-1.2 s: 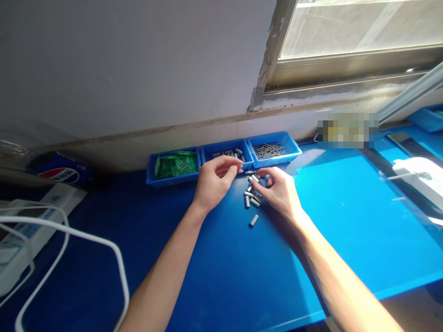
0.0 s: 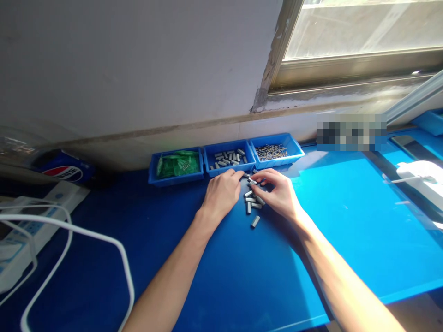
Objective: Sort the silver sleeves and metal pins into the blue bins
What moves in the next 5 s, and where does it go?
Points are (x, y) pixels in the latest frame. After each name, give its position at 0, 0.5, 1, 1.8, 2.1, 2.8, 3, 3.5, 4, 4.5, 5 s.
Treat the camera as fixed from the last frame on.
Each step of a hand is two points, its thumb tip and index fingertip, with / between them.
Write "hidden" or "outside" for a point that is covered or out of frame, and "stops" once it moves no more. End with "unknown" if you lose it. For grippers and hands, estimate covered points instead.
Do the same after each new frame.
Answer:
silver sleeve: hidden hidden hidden hidden hidden (259, 176) (260, 176) (246, 173) (236, 163) hidden hidden
left hand: (237, 182)/(244, 174) (237, 183)/(238, 184) (259, 182)/(255, 177) (239, 170)/(244, 167) (249, 183)/(254, 182) (247, 189)/(254, 183) (247, 185)/(253, 179) (247, 175)/(246, 171) (237, 165)/(238, 164) (250, 177)/(253, 180) (250, 179)/(255, 171)
right hand: (250, 184)/(249, 181) (251, 184)/(249, 182) (257, 178)/(255, 176) (251, 181)/(247, 181) (258, 178)/(254, 176) (263, 178)/(262, 178) (264, 177)/(263, 178) (249, 171)/(246, 174) (255, 183)/(251, 185) (259, 179)/(251, 177) (261, 171)/(265, 171)

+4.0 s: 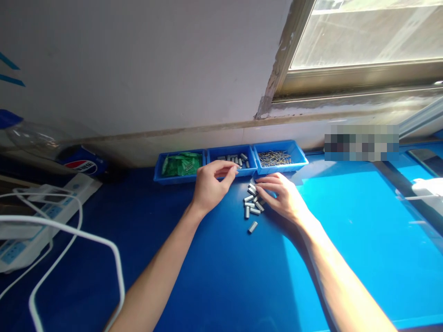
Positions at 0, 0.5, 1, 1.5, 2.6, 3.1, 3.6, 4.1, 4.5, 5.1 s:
silver sleeve: hidden hidden (263, 201) (263, 201) (262, 196) (259, 192) (255, 188) (229, 163) hidden hidden
left hand: (238, 169)/(239, 168) (250, 183)/(253, 186) (250, 185)/(255, 177) (261, 190)/(260, 187) (251, 186)/(255, 188) (250, 185)/(254, 187) (258, 191)/(260, 188) (233, 165)/(231, 163) (241, 172)/(243, 173) (243, 177)/(245, 179)
right hand: (256, 188)/(252, 191) (260, 185)/(253, 182) (262, 177)/(266, 178) (259, 181)/(268, 182) (265, 200)/(262, 192) (270, 185)/(265, 178) (256, 184)/(265, 188) (259, 190)/(253, 187) (261, 198)/(249, 193) (260, 192)/(256, 189)

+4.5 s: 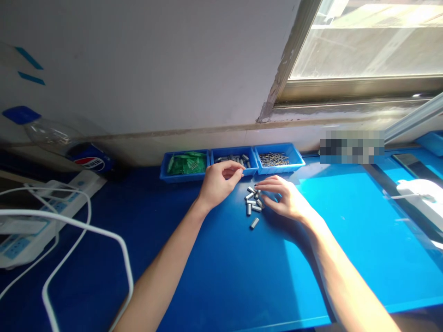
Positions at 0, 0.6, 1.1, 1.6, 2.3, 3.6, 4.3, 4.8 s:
silver sleeve: (251, 189) (256, 189) (257, 186) (257, 186) (257, 186) hidden (255, 186) (258, 179)
silver sleeve: hidden (260, 196) (260, 196) (261, 193) (261, 190) (256, 184) hidden hidden
silver sleeve: (260, 203) (260, 203) (261, 202) (260, 190) (239, 167) hidden hidden hidden
left hand: (244, 172)/(245, 172) (246, 175)/(247, 178) (246, 177)/(249, 180) (252, 183)/(254, 183) (241, 169)/(238, 168) (260, 187)/(258, 185) (244, 168)/(244, 168) (247, 174)/(249, 174)
right hand: (262, 197)/(251, 192) (261, 191)/(257, 188) (262, 203)/(258, 190) (260, 198)/(267, 191) (264, 189)/(261, 187) (256, 183)/(257, 185) (257, 189)/(250, 187) (258, 182)/(260, 180)

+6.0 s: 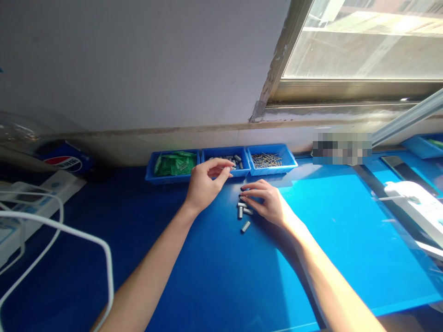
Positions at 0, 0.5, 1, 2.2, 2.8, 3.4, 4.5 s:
silver sleeve: (248, 211) (248, 211) (248, 211) (248, 207) (252, 190) (248, 184) hidden
silver sleeve: (242, 196) (251, 189) (247, 182) (228, 167) hidden hidden hidden
left hand: (232, 167)/(234, 167) (239, 174)/(240, 173) (244, 182)/(246, 182) (230, 161)/(228, 166) (240, 173)/(238, 177) (249, 184)/(249, 181) (236, 171)/(236, 170)
right hand: (242, 198)/(239, 198) (250, 190)/(245, 187) (250, 186)/(252, 181) (244, 207)/(247, 203) (252, 191)/(253, 193) (249, 185)/(249, 185) (243, 200)/(238, 198)

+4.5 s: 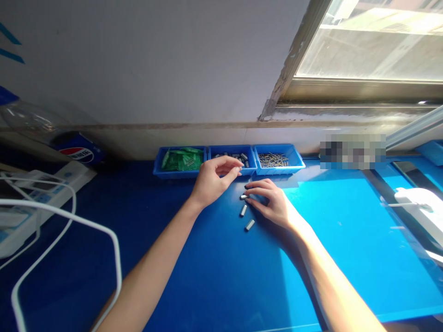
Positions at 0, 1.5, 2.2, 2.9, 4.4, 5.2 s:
silver sleeve: (250, 225) (250, 225) (250, 225) (250, 225) (250, 225) (248, 185)
silver sleeve: (243, 210) (243, 210) (244, 206) (251, 188) hidden hidden
silver sleeve: (244, 196) (256, 187) (243, 167) hidden hidden hidden
left hand: (243, 169)/(243, 168) (257, 186)/(256, 185) (244, 166)/(243, 166) (248, 190)/(250, 185) (239, 171)/(239, 165) (243, 190)/(247, 183)
right hand: (248, 198)/(243, 196) (257, 182)/(257, 186) (243, 204)/(241, 202) (249, 192)/(251, 190) (247, 230)/(244, 219) (255, 188)/(248, 181)

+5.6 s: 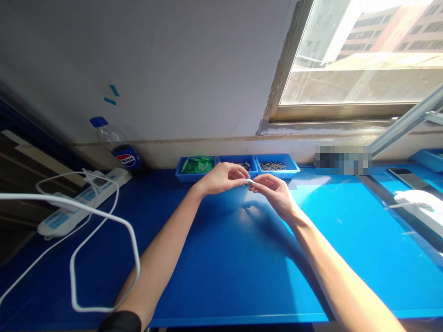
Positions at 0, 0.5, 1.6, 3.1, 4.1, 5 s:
blue plastic bin: (238, 164) (238, 164) (238, 164) (238, 172) (239, 173) (234, 165)
left hand: (249, 184)/(250, 181) (238, 165)/(239, 162) (230, 195)/(227, 199) (224, 182)/(228, 186) (246, 200)/(248, 195) (240, 213)/(242, 194)
right hand: (253, 185)/(254, 183) (252, 183)/(254, 183) (238, 182)/(251, 191) (254, 173)/(260, 176) (255, 182)/(257, 187) (249, 158)/(255, 163)

